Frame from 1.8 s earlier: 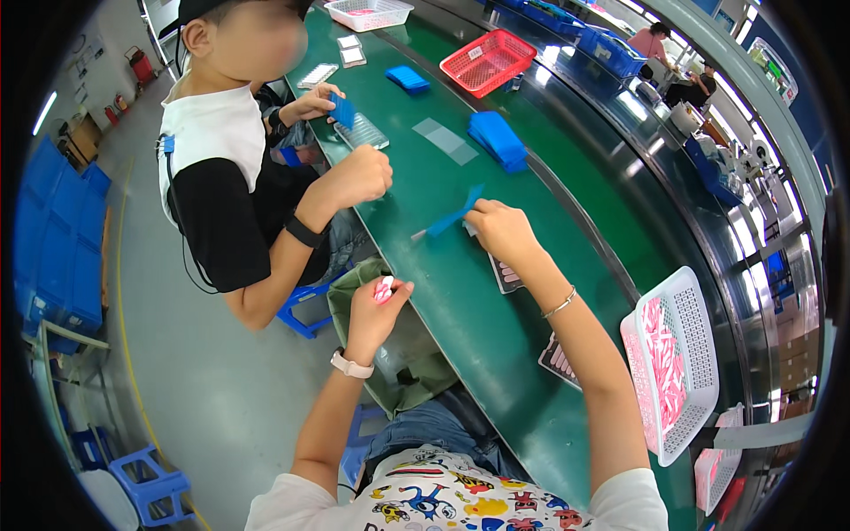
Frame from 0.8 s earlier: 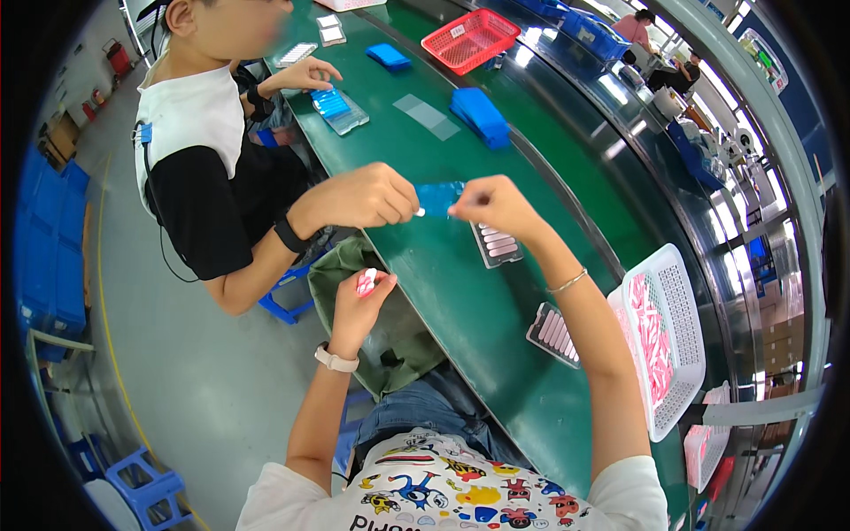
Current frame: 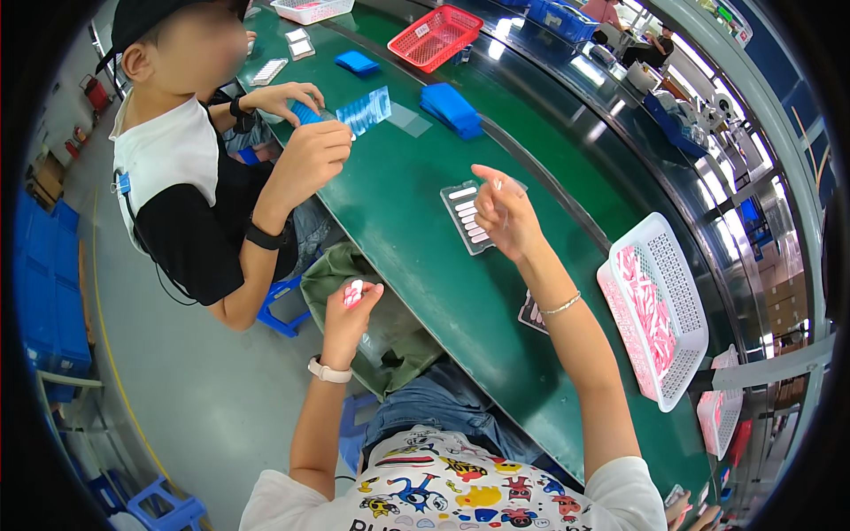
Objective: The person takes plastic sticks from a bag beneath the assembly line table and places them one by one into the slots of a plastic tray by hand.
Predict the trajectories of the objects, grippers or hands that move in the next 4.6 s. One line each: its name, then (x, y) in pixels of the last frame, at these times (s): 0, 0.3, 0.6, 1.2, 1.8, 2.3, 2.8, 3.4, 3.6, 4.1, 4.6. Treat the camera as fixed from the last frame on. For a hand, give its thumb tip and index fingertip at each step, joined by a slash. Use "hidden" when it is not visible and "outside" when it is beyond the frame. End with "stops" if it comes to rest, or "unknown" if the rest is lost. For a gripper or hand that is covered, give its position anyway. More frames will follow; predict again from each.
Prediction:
handful of pink and white sticks: (353, 293) (361, 292) (344, 309) (366, 324) (368, 310) (368, 325) (372, 334) (378, 349) (381, 351) (360, 329) (354, 337)
clear film scrap: hidden hidden (351, 288) (390, 322) hidden hidden hidden (398, 351) (399, 356) hidden hidden
left hand: (379, 287)/(376, 292) (390, 289)/(387, 295) (367, 301)/(369, 311) (382, 320)/(379, 325) (380, 316)/(376, 316) (373, 335)/(370, 329) (368, 367)/(361, 358) (390, 361)/(392, 359) (393, 365)/(398, 358) (376, 336)/(375, 342) (370, 337)/(362, 347)
right hand: (492, 179)/(471, 170) (487, 205)/(459, 189) (384, 288)/(357, 280) (398, 317)/(386, 309) (430, 333)/(434, 340) (423, 349)/(423, 350) (416, 353)/(415, 351) (403, 352)/(406, 340) (402, 357)/(405, 358) (413, 332)/(416, 324) (442, 316)/(427, 307)

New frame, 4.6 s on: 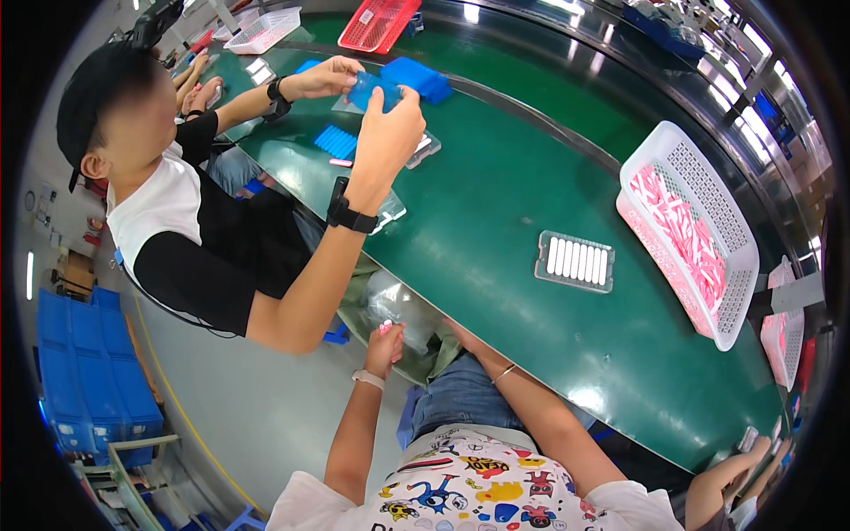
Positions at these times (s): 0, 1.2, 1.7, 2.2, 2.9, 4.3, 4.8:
handful of pink and white sticks: (386, 328) (398, 304) (370, 294) (377, 304) (367, 331) (372, 289) (404, 335)
clear tray filled with sticks: (575, 262) (575, 262) (577, 256) (586, 304) (584, 297) stops
left hand: (402, 324)/(397, 336) (406, 301)/(399, 307) (381, 286)/(372, 281) (387, 290)/(386, 303) (380, 316)/(380, 338) (385, 278)/(384, 298) (411, 338)/(404, 338)
right hand: (468, 287)/(452, 281) (445, 332)/(460, 313) (580, 292)/(604, 228) (595, 342)/(618, 288) (412, 341)/(403, 330) (427, 340)/(432, 338) (443, 349)/(442, 340)

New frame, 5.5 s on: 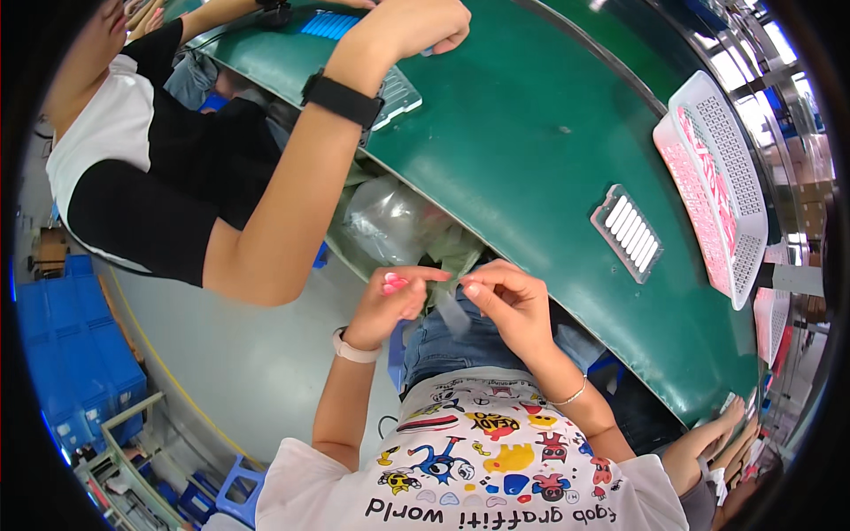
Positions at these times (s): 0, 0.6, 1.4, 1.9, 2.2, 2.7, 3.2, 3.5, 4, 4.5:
handful of pink and white sticks: (393, 283) (368, 264) (377, 252) (395, 254) (407, 260) (399, 277) (392, 253) (409, 243) hidden hidden
clear tray filled with sticks: (627, 234) (627, 234) (627, 234) (627, 234) (627, 234) (627, 234) (627, 234) (577, 124) (555, 50) (555, 50)
clear film scrap: (450, 307) (441, 290) (416, 258) (442, 257) (446, 243) hidden hidden hidden hidden hidden
left hand: (424, 275)/(440, 273) (409, 266)/(390, 262) (402, 249)/(398, 254) (425, 251)/(420, 250) (433, 258)/(420, 258) (425, 270)/(416, 264) (382, 232)/(390, 260) (403, 232)/(409, 249) (442, 218)/(440, 213) (429, 234)/(422, 231)
right hand: (466, 291)/(462, 283) (466, 290)/(461, 271) (487, 325)/(486, 312) (449, 269)/(436, 259) (458, 253)/(455, 253) (456, 258)/(461, 253) (623, 269)/(660, 224) (576, 155)/(613, 118) (547, 171)/(588, 124) (493, 133)/(545, 82)

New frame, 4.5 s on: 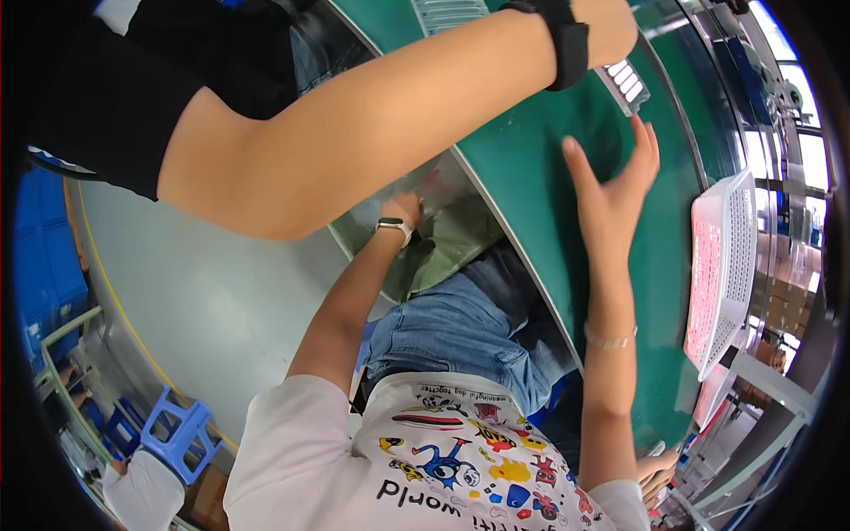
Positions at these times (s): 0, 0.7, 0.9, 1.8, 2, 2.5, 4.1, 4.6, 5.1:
left hand: (420, 205)/(413, 200) (406, 233)/(401, 230) (414, 238)/(404, 238) (439, 193)/(432, 192) (436, 224)/(430, 220) (435, 230)/(431, 227) (426, 224)/(425, 225) (413, 212)/(411, 214) (346, 193)/(344, 192)
right hand: (568, 145)/(637, 119) (417, 222)/(418, 203) (416, 247)/(411, 224) (411, 271)/(418, 264) (414, 276)/(419, 268) (411, 266)/(419, 261) (408, 264)/(408, 256) (407, 231)/(411, 202) (374, 265)/(374, 256)

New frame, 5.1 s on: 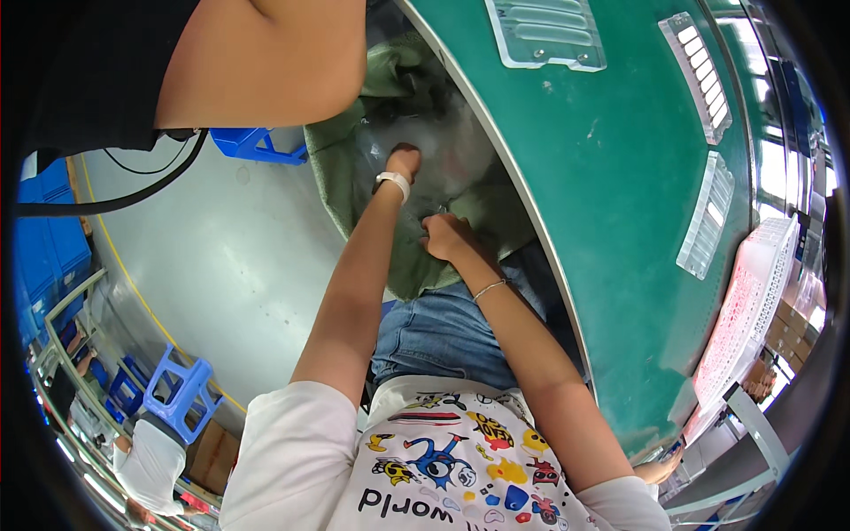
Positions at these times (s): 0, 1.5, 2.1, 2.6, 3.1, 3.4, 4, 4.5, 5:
left hand: (412, 160)/(409, 158) (496, 179)/(491, 170) (477, 180)/(470, 171) (480, 198)/(476, 188) (474, 249)/(470, 241) (478, 230)/(473, 224) (466, 179)/(463, 183) (499, 181)/(491, 183) (496, 194)/(493, 200)
right hand: (426, 242)/(428, 232) (460, 240)/(466, 236) (456, 238)/(462, 233) (458, 237)/(461, 231) (466, 235)/(467, 231) (464, 236)/(466, 230) (484, 206)/(488, 200) (501, 264)/(503, 251) (503, 273)/(506, 261)

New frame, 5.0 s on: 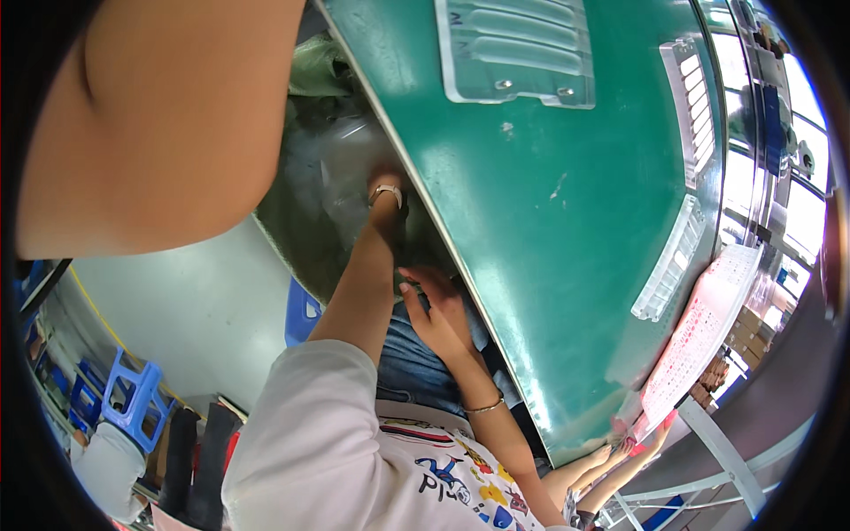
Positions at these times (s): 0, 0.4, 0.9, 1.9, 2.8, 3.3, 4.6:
handful of pink and white sticks: hidden (374, 201) (353, 234) (498, 60) (564, 417) (577, 442) (574, 425)
clear tray with few sticks: (668, 259) (668, 259) (668, 259) (637, 292) (597, 395) stops
empty clear slotted tray: (515, 45) (515, 45) (515, 45) outside (616, 381) stops
pink and white plastic stick: hidden hidden hidden hidden hidden (594, 455) (603, 404)
left hand: (396, 171)/(394, 178) (385, 172)/(392, 192) (355, 209)/(378, 210) (503, 87)/(490, 14) (574, 431)/(568, 419) (583, 451)/(568, 455) (584, 434)/(569, 435)
right hand: (408, 286)/(409, 272) (432, 251)/(427, 239) (438, 216)/(432, 208) (612, 340)/(658, 313) (576, 433)/(603, 418) (591, 442)/(595, 433) (576, 417)/(597, 409)

